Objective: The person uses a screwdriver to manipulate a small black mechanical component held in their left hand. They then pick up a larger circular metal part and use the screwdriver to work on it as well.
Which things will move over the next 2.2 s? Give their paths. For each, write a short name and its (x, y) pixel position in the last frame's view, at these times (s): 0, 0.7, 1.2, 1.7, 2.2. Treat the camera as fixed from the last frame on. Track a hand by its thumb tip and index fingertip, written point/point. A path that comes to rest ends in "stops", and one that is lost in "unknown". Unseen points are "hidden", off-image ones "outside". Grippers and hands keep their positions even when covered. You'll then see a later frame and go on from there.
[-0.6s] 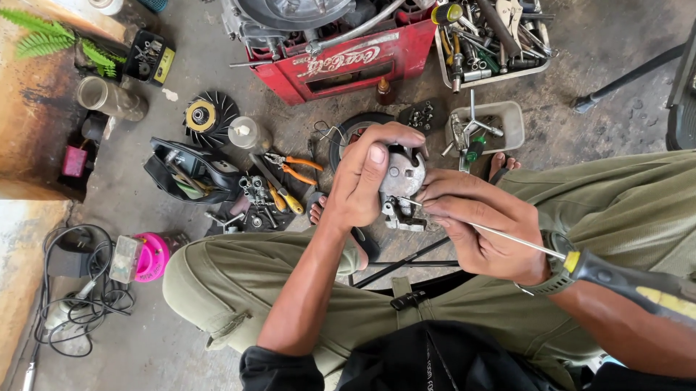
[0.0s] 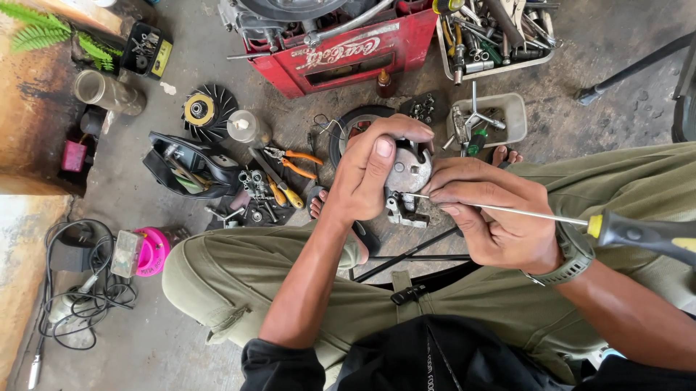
round silver and black metal mechanism: (407, 178) (411, 178) (423, 177) (480, 199) (508, 213)
long screwdriver with black and yellow handle: (576, 222) (582, 209) (600, 208) (678, 270) outside
left hand: (385, 143)/(424, 136) (393, 144)/(427, 137) (401, 141)/(438, 134) (458, 171)/(493, 156) (476, 218)/(521, 162)
right hand: (452, 205)/(435, 197) (454, 201)/(441, 195) (468, 203)/(453, 196) (528, 237)/(501, 224) (541, 263)/(517, 247)

